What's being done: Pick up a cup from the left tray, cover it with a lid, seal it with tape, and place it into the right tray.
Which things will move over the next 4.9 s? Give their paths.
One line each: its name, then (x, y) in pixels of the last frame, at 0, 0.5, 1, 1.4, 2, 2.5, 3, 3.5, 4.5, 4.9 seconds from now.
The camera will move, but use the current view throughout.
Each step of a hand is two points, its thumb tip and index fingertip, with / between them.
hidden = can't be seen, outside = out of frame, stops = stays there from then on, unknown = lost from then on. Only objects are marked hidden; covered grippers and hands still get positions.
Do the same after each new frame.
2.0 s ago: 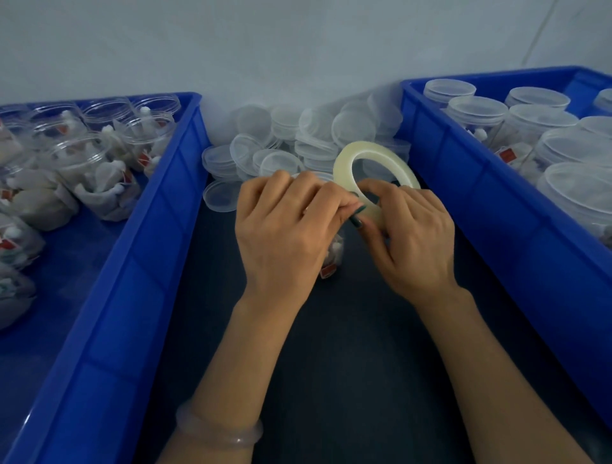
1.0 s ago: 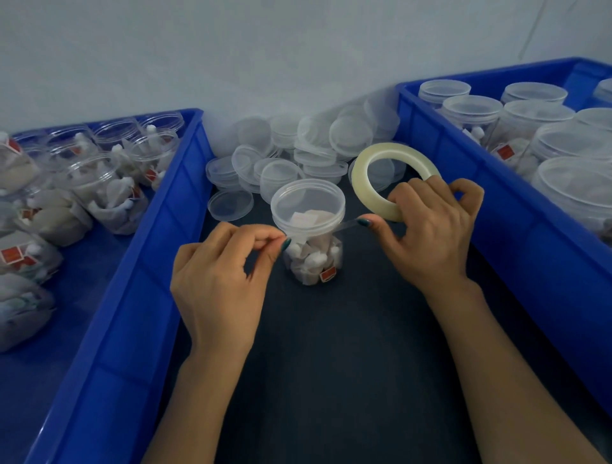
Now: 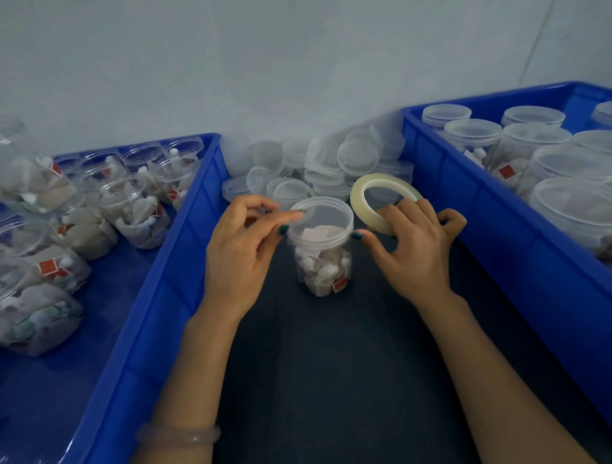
roll of clear tape: (387, 204) (387, 197) (381, 209) (373, 217) (389, 205) (376, 212) (374, 209) (373, 214) (374, 208) (368, 213)
clear plastic cup of sachets: (321, 247) (327, 250) (324, 255) (328, 255) (328, 259) (324, 263) (320, 259) (315, 254) (316, 261) (316, 260)
left hand: (285, 221)/(294, 202) (365, 236)/(341, 187) (341, 264)/(335, 166) (379, 239)/(339, 194) (342, 264)/(354, 188) (356, 255)/(353, 218) (363, 263)/(330, 182) (320, 263)/(326, 198) (361, 251)/(333, 179) (354, 240)/(329, 206)
right hand: (361, 222)/(381, 224) (382, 222)/(383, 228) (360, 228)/(375, 242) (382, 226)/(375, 239) (365, 232)/(388, 239) (372, 228)/(372, 242) (360, 231)/(371, 235) (363, 232)/(373, 239) (358, 235)/(362, 236) (364, 233)/(355, 227)

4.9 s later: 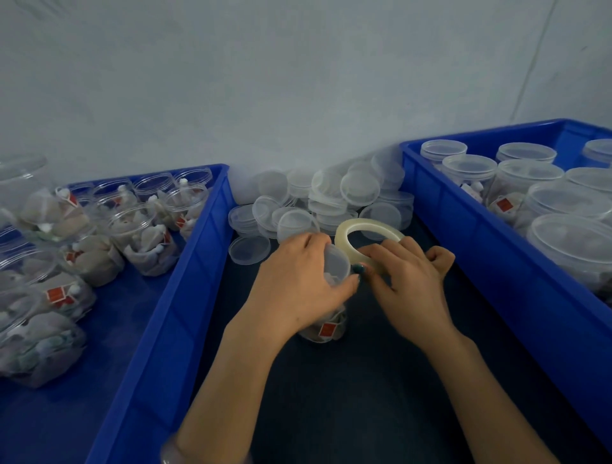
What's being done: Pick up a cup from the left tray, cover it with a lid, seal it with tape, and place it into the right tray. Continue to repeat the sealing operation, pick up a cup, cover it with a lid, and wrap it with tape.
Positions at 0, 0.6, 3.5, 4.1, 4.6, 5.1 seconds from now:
roll of clear tape: (371, 245) (369, 229) (365, 272) stops
clear plastic cup of sachets: (321, 293) (320, 293) outside outside stops
left hand: (358, 273)/(333, 238) (357, 264)/(338, 249) (307, 289)/(317, 282) (333, 322)/(345, 315) (35, 369)/(34, 333) outside
right hand: (368, 265)/(358, 259) (360, 253)/(357, 256) (561, 286)/outside (537, 299)/outside (237, 354)/(226, 298) (10, 441)/(45, 379)

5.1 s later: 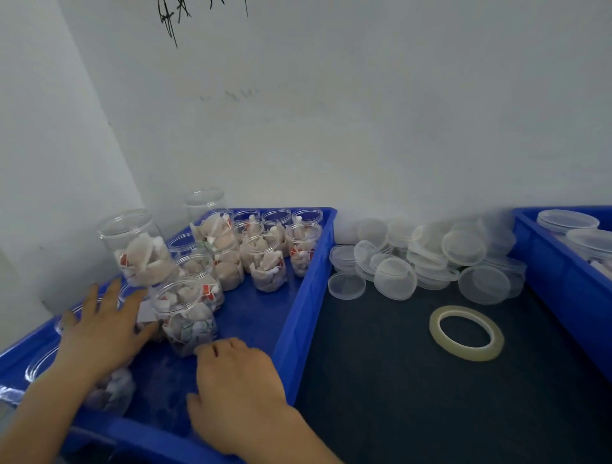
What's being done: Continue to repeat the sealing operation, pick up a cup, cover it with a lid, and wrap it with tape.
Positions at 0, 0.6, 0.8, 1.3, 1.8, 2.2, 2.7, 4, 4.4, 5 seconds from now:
clear plastic cup of sachets: (137, 249) (141, 248) (148, 247) (360, 289) (406, 340) (418, 338) (418, 336) (417, 338) (415, 354) (421, 344)
translucent round plastic lid: (484, 284) (484, 284) (484, 284) (484, 284) (484, 284) (485, 284) (484, 283) (416, 310) (412, 303) (403, 308)
left hand: (159, 324)/(134, 286) (150, 250)/(131, 242) (152, 254)/(149, 245) (358, 297)/(358, 288) (438, 332)/(399, 281) (444, 326)/(414, 283) (448, 326)/(417, 282) (447, 335)/(403, 294) (394, 295)/(386, 279) (417, 319)/(393, 281)
right hand: (191, 386)/(210, 350) (181, 382)/(211, 351) (179, 365)/(213, 307) (322, 322)/(368, 263) (399, 376)/(401, 317) (481, 300)/(488, 278) (484, 300)/(494, 283) (398, 356)/(417, 297) (419, 357)/(408, 321) (404, 361)/(414, 298)

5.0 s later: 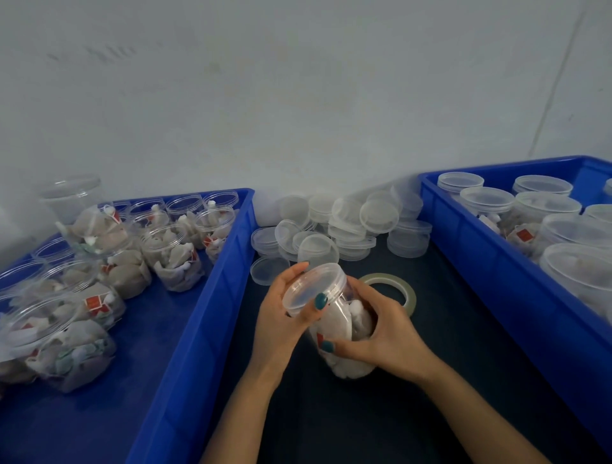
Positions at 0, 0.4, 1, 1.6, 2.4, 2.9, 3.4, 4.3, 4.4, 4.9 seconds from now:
roll of clear tape: (386, 298) (386, 298) (386, 256) (372, 269) (385, 261) (380, 264) (422, 254) (417, 264) stops
clear plastic cup of sachets: (335, 323) (335, 314) (348, 305) stops
translucent round plastic lid: (315, 289) (327, 286) (345, 277) stops
left hand: (326, 300)/(307, 261) (352, 309)/(307, 255) (358, 296)/(340, 254) (333, 284)/(327, 261) (340, 293)/(342, 276) (334, 293)/(329, 289) (347, 305)/(337, 310) (306, 317)/(305, 304) (307, 314)/(304, 301) (334, 305)/(320, 267)
right hand: (322, 343)/(328, 275) (379, 340)/(378, 291) (394, 282)/(382, 265) (371, 304)/(362, 284) (378, 292)/(370, 274) (372, 296)/(365, 279) (407, 283)/(422, 277) (405, 279)/(421, 287) (405, 279)/(421, 286) (408, 276)/(419, 281)

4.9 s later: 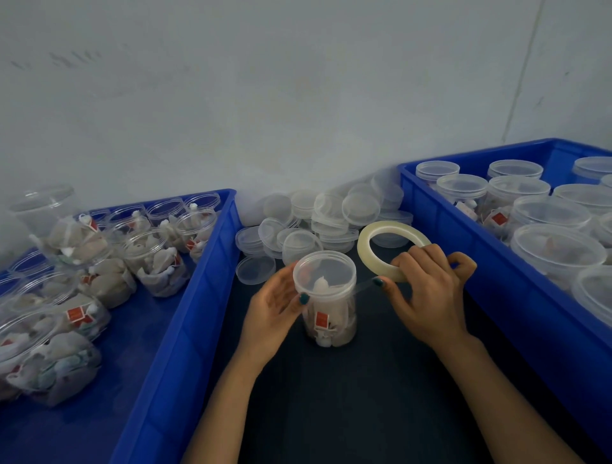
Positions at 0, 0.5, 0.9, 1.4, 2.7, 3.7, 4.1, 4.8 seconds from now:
roll of clear tape: (394, 251) (391, 253) (389, 250) (380, 270) (396, 250) (390, 254) (388, 256) (380, 262)
clear plastic cup of sachets: (327, 300) (331, 301) (338, 304) (337, 306) (341, 311) (331, 304) (336, 310) (334, 310)
translucent round plastic lid: (325, 273) (326, 272) (335, 276) (334, 280) (339, 282) (329, 277) stops
left hand: (315, 299)/(301, 263) (371, 273)/(325, 233) (375, 307)/(349, 246) (358, 308)/(356, 257) (364, 310)/(362, 253) (351, 307)/(323, 239) (348, 317)/(340, 255) (381, 300)/(346, 255)
right hand: (385, 266)/(398, 270) (384, 267)/(394, 273) (380, 267)/(393, 272) (367, 274)/(392, 296) (376, 268)/(399, 273) (374, 273)/(396, 280) (370, 278)/(390, 278) (372, 280)/(381, 282)

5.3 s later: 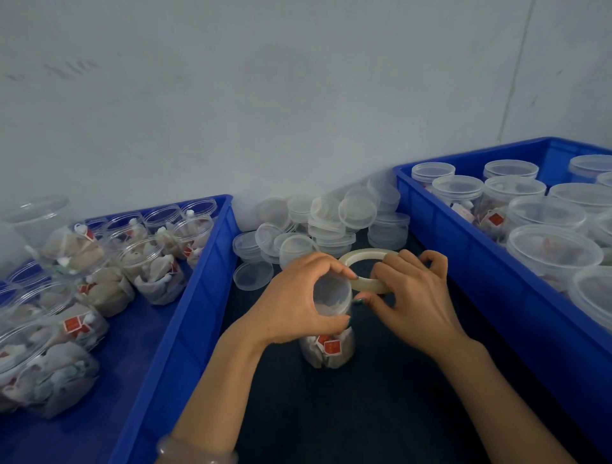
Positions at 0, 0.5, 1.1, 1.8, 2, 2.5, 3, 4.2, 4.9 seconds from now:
roll of clear tape: (373, 270) (378, 260) (377, 252) (370, 263) (371, 259) (399, 240) (374, 291) (364, 295) (364, 295)
clear plastic cup of sachets: (326, 320) (324, 313) (332, 318) (328, 316) (329, 315) (340, 338) (339, 329) (458, 175) (495, 180)
translucent round plastic lid: (322, 292) (320, 285) (329, 292) (325, 286) (325, 285) (339, 306) (338, 291) (484, 142) (524, 146)
left hand: (348, 318)/(355, 278) (351, 305)/(325, 248) (348, 325)/(345, 264) (359, 302)/(353, 264) (361, 300)/(348, 260) (372, 324)/(359, 284) (377, 299)/(364, 288) (319, 309)/(331, 310) (320, 313)/(332, 313)
right hand: (355, 286)/(380, 293) (381, 275)/(382, 284) (367, 285)/(375, 279) (372, 280)/(365, 286) (371, 277)/(365, 281) (390, 246)/(388, 250) (356, 314)/(343, 299) (434, 153)/(511, 122) (487, 142)/(560, 153)

